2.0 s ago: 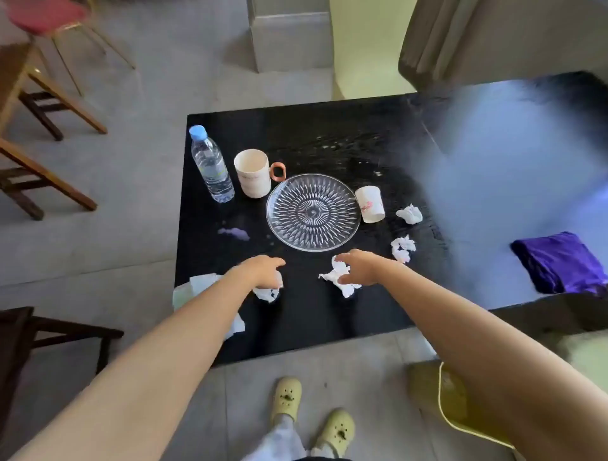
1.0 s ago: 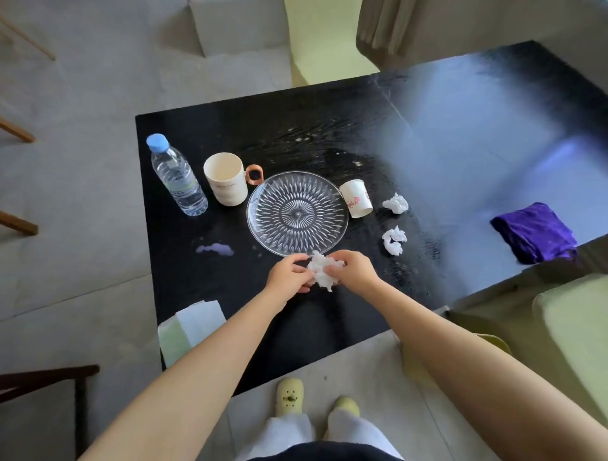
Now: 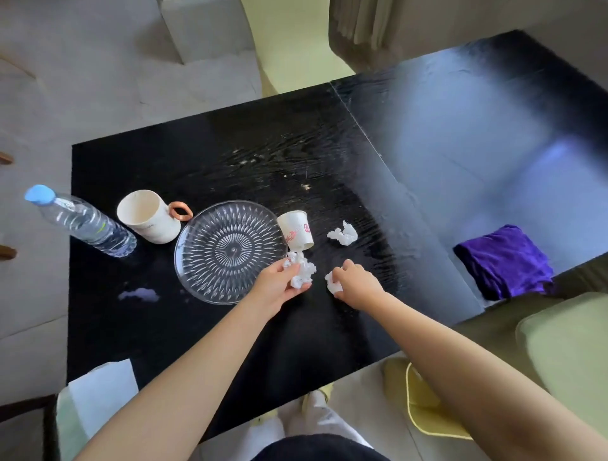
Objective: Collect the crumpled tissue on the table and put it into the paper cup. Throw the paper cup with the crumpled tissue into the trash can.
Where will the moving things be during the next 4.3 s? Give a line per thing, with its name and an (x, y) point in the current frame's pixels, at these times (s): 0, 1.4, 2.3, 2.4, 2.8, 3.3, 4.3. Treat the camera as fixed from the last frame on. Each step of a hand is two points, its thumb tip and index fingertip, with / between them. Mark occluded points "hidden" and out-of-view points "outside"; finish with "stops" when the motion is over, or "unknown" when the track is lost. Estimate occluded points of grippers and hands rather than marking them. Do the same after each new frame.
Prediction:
crumpled white tissue: (300, 274) (275, 258) hidden hidden hidden hidden hidden
crumpled white tissue: (299, 264) (271, 244) (281, 220) (293, 225) (331, 253) hidden hidden
crumpled white tissue: (343, 234) (289, 248) hidden hidden hidden hidden hidden
white paper cup: (295, 230) (295, 230) (300, 234) (307, 239) (337, 275) (392, 348) (477, 380)
left hand: (301, 263)/(304, 261) (284, 245)/(287, 243) (287, 226)/(280, 209) (296, 231)/(292, 213) (329, 269)/(328, 258) (393, 343)/(397, 332) (469, 324)/(467, 294)
right hand: (338, 290)/(339, 277) (283, 255)/(286, 243) (293, 253)/(294, 228) (298, 258)/(301, 233) (322, 288)/(326, 271) (412, 340)/(407, 319) (493, 388)/(501, 388)

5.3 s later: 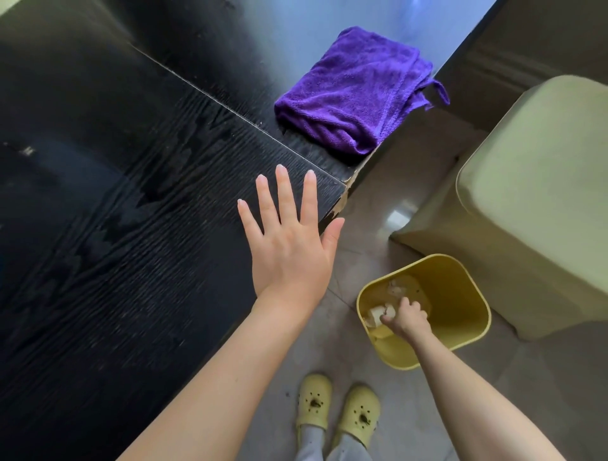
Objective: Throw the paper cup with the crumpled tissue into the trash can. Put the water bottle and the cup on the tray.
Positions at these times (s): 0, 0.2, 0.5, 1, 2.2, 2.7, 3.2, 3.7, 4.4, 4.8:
left hand: (331, 219)/(298, 179) (331, 221)/(298, 181) (330, 224)/(305, 172) (156, 236)/(171, 220) outside outside outside outside outside outside
right hand: (379, 313)/(403, 301) (376, 311)/(399, 289) (377, 281)/(392, 274) (181, 209)/(248, 204) outside outside outside outside outside outside

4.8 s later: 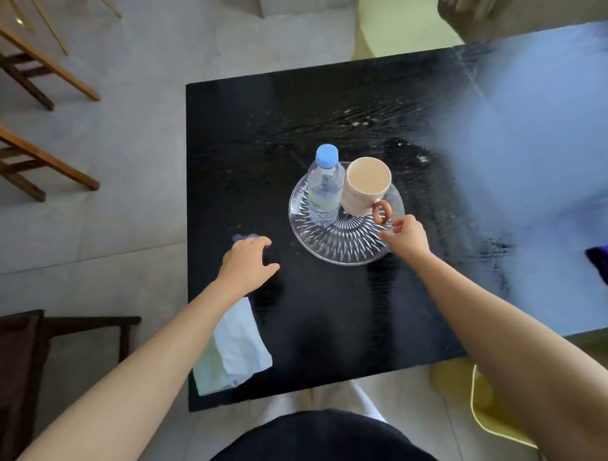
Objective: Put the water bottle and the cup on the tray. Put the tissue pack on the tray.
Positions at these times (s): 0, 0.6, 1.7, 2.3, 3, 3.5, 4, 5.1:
water bottle with blue cap: (325, 187) (325, 187) (328, 165) (440, 115) outside outside outside outside
cream mug with orange handle: (365, 186) (365, 186) (367, 180) (473, 152) outside outside stops
round clear glass tray: (347, 215) (347, 218) (358, 216) (447, 197) outside (602, 166) (599, 169) outside
green and white tissue pack: (233, 350) (228, 344) (315, 216) (416, 180) outside outside outside (592, 170)
left hand: (278, 262)/(269, 239) (229, 333)/(190, 316) (341, 189)/(325, 144) (463, 144)/(451, 82) outside outside outside outside/(588, 124)
right hand: (380, 234)/(394, 227) (376, 244)/(380, 249) (390, 238)/(393, 233) (481, 226)/(483, 219) outside outside outside outside

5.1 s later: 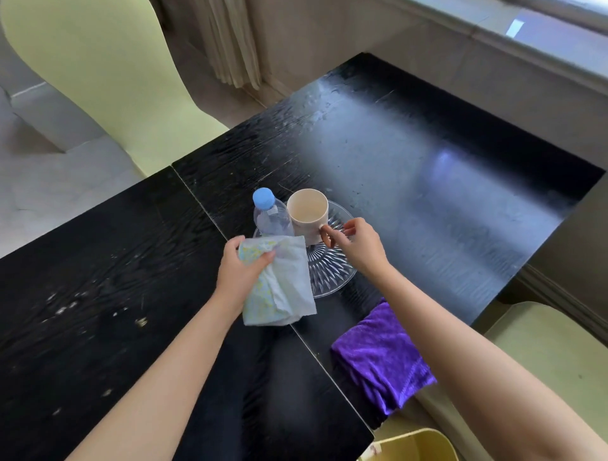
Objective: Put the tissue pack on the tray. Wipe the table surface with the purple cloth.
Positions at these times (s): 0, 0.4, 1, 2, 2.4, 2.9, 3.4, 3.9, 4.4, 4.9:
green and white tissue pack: (275, 281) (300, 277) (304, 263) stops
purple cloth: (382, 358) (382, 358) (382, 358) (354, 338) outside outside outside outside outside outside
left hand: (276, 252)/(250, 238) (285, 280)/(283, 282) (326, 327)/(305, 321) (305, 347)/(305, 335) outside outside outside outside outside outside
right hand: (327, 226)/(344, 229) (326, 285)/(332, 287) (373, 286)/(372, 283) (373, 292)/(382, 296) (118, 424)/(129, 460) outside outside outside outside outside

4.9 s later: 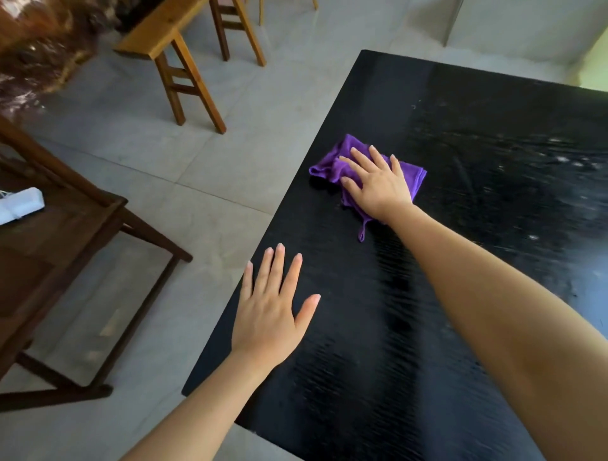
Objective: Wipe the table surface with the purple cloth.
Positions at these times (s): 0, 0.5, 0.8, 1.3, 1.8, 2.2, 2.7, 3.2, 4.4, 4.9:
purple cloth: (366, 175) (425, 322) (447, 397) (481, 302) (488, 192) (452, 158) (494, 171) outside (568, 279) (565, 414)
left hand: (314, 293)/(293, 258) (335, 323)/(317, 268) (359, 358)/(346, 297) (403, 314)/(391, 266) (438, 266)/(413, 233) (438, 265)/(409, 236) (435, 265)/(409, 233) (436, 267)/(418, 227) (470, 417)/(450, 361) (470, 422)/(449, 358)
right hand: (345, 178)/(343, 157) (400, 332)/(396, 291) (411, 404)/(417, 358) (448, 290)/(460, 260) (464, 185)/(469, 165) (419, 159)/(416, 139) (483, 170)/(474, 157) outside (534, 268)/(544, 240) (527, 414)/(531, 376)

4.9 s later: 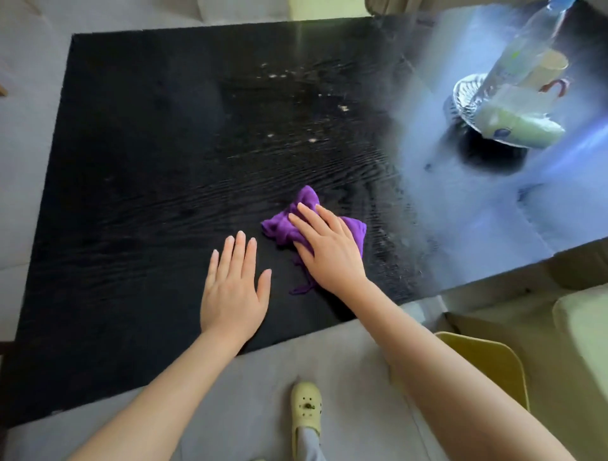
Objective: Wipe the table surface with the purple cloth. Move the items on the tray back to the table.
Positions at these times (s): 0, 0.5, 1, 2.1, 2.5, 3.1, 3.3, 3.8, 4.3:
green and white tissue pack: (521, 121) (521, 121) (521, 121) (521, 121) (521, 121) (521, 121) (521, 121) (507, 128) (468, 120)
purple cloth: (313, 228) (431, 251) (453, 263) outside outside (592, 196) stops
left hand: (266, 270)/(246, 243) (343, 292)/(321, 252) (418, 229)/(446, 191) outside (596, 191)/(605, 185) (532, 190)/(520, 191) (508, 135)/(475, 140) (490, 124)/(485, 128) (452, 116)/(441, 118)
right hand: (297, 243)/(295, 221) (401, 248)/(410, 219) (449, 256)/(453, 238) outside outside (577, 172)/(578, 174) (575, 132)/(570, 144) (548, 115)/(552, 125) (559, 88)/(552, 100)

